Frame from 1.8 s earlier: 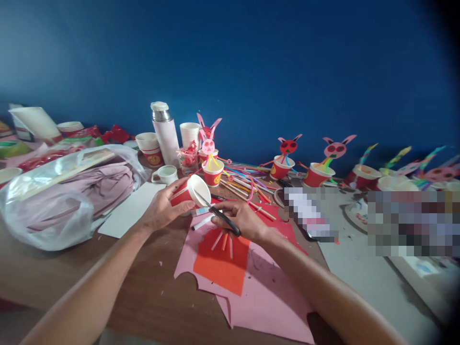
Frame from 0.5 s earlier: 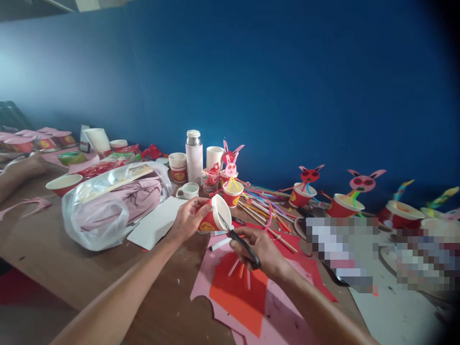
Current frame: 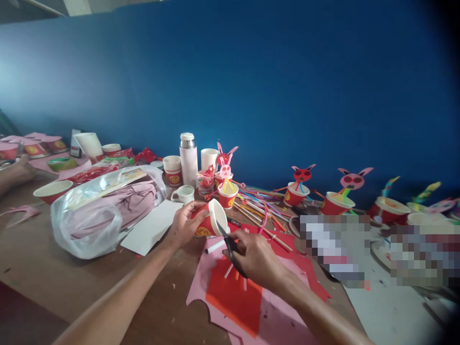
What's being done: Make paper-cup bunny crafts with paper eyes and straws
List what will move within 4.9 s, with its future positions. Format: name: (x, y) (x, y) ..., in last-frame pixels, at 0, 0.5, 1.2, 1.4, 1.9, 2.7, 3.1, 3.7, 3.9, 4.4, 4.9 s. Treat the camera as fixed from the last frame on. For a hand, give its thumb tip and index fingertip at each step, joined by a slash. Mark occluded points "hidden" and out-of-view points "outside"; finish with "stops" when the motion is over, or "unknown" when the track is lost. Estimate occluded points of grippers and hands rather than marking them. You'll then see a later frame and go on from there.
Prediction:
red paper cup: (212, 219) (211, 218) (211, 217) (211, 217) (211, 219) (211, 219) (211, 218) (217, 224) (218, 228) (202, 213) (224, 229)
black-handled scissors: (229, 243) (229, 243) (232, 242) (233, 238) (229, 241) (227, 242) (232, 240) (232, 242) (244, 243) (253, 207) (242, 219)
left hand: (207, 210)/(207, 207) (207, 210)/(205, 207) (206, 210)/(205, 206) (206, 211)/(205, 206) (206, 211)/(206, 206) (206, 211)/(206, 204) (207, 212)/(208, 206) (220, 232)/(213, 200) (222, 235)/(217, 204) (186, 207)/(198, 200) (214, 235)/(216, 212)
right hand: (231, 249)/(228, 245) (229, 249)/(227, 244) (223, 245)/(225, 234) (227, 237)/(228, 233) (235, 248)/(227, 236) (232, 250)/(225, 237) (222, 241)/(225, 233) (225, 241)/(225, 230) (232, 245)/(228, 233) (250, 212)/(244, 206) (235, 228)/(235, 219)

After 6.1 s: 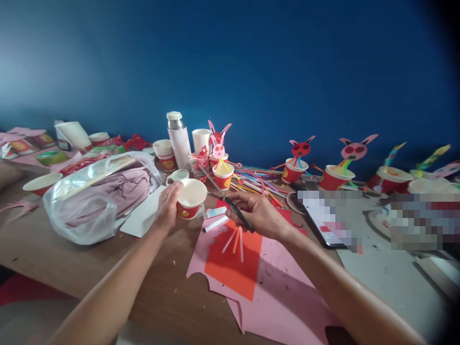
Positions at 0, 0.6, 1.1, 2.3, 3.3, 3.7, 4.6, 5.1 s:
red paper cup: (190, 198) (200, 198) (201, 200) (208, 200) (204, 197) stops
black-handled scissors: (229, 202) (224, 215) (225, 217) (224, 216) (221, 216) (222, 214) (219, 217) (224, 214)
left hand: (182, 184)/(193, 186) (188, 188)/(196, 184) (194, 189)/(200, 187) (203, 194)/(205, 188) (201, 194)/(201, 184) stops
right hand: (227, 212)/(222, 202) (222, 223)/(221, 221) (222, 222)/(219, 220) (226, 223)/(221, 220) (231, 224)/(223, 218) (216, 219)/(214, 220) (221, 224)/(216, 221) (218, 219)/(216, 220)

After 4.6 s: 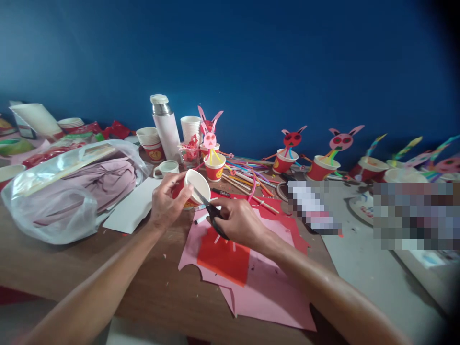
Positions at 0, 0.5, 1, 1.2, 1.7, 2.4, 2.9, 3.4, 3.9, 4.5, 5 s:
red paper cup: (195, 188) (194, 190) (196, 191) (195, 192) (195, 191) (193, 189) (196, 189) (195, 186) (172, 176) (165, 175) (162, 174)
black-handled scissors: (211, 209) (215, 206) (214, 210) (215, 212) (212, 211) (213, 209) (211, 204) (219, 195) (241, 177) (276, 147) (258, 170)
left hand: (191, 185)/(191, 175) (191, 185)/(191, 176) (193, 188)/(192, 178) (193, 187)/(192, 178) (193, 187)/(192, 178) (190, 185)/(190, 176) (192, 185)/(193, 175) (206, 200)/(198, 171) (163, 179)/(160, 160) (154, 172)/(161, 162) (153, 169)/(158, 168)
right hand: (212, 216)/(208, 213) (209, 211)/(208, 212) (222, 215)/(215, 205) (212, 217)/(211, 210) (217, 218)/(210, 208) (207, 214)/(208, 206) (216, 211)/(207, 199) (216, 194)/(218, 196) (238, 181)/(233, 179) (271, 153)/(267, 150) (261, 177)/(257, 175)

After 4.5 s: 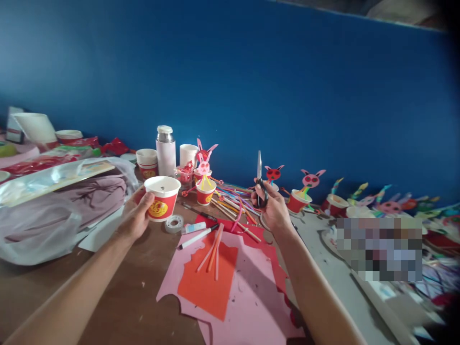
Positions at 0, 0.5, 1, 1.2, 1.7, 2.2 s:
red paper cup: (162, 197) (159, 198) (154, 199) (152, 199) (153, 202) (161, 205)
black-handled scissors: (259, 182) (245, 200) (239, 223) (245, 236) (249, 241) (238, 233)
left hand: (154, 194)/(160, 184) (153, 190)/(155, 189) (156, 193)/(153, 190) (155, 193)/(151, 193) (157, 193)/(154, 195) (169, 200)/(162, 194)
right hand: (255, 186)/(253, 183) (247, 206)/(244, 203) (246, 223)/(236, 218) (250, 236)/(239, 230) (250, 236)/(244, 233) (246, 233)/(240, 229)

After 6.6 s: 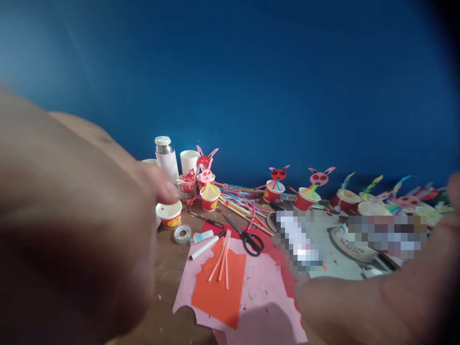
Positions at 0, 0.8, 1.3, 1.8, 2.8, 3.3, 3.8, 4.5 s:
bundle of pink and orange straws: (223, 258) (223, 258) (226, 257) (224, 249) (215, 253) (213, 260) (214, 248) (215, 263)
white marker with black tip: (205, 247) (205, 247) (205, 247) (207, 253) (203, 265) stops

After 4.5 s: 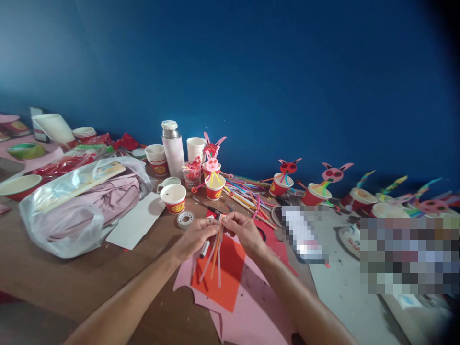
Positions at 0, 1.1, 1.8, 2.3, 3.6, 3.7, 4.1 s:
red paper cup: (174, 198) (174, 198) (174, 198) (174, 198) (178, 199) (180, 201) (195, 218)
bundle of pink and orange straws: (216, 249) (214, 252) (213, 249) (213, 248) (230, 216) (236, 211) (242, 216)
left hand: (223, 226)/(221, 235) (224, 229)/(217, 235) (227, 234)/(220, 238) (227, 235)/(218, 239) (183, 205)/(166, 181) (187, 209)/(170, 182) (199, 231)/(185, 195)
right hand: (223, 219)/(226, 227) (224, 217)/(225, 229) (225, 217)/(227, 225) (222, 221)/(223, 229) (249, 204)/(250, 204) (253, 203)/(253, 203) (259, 215)/(261, 213)

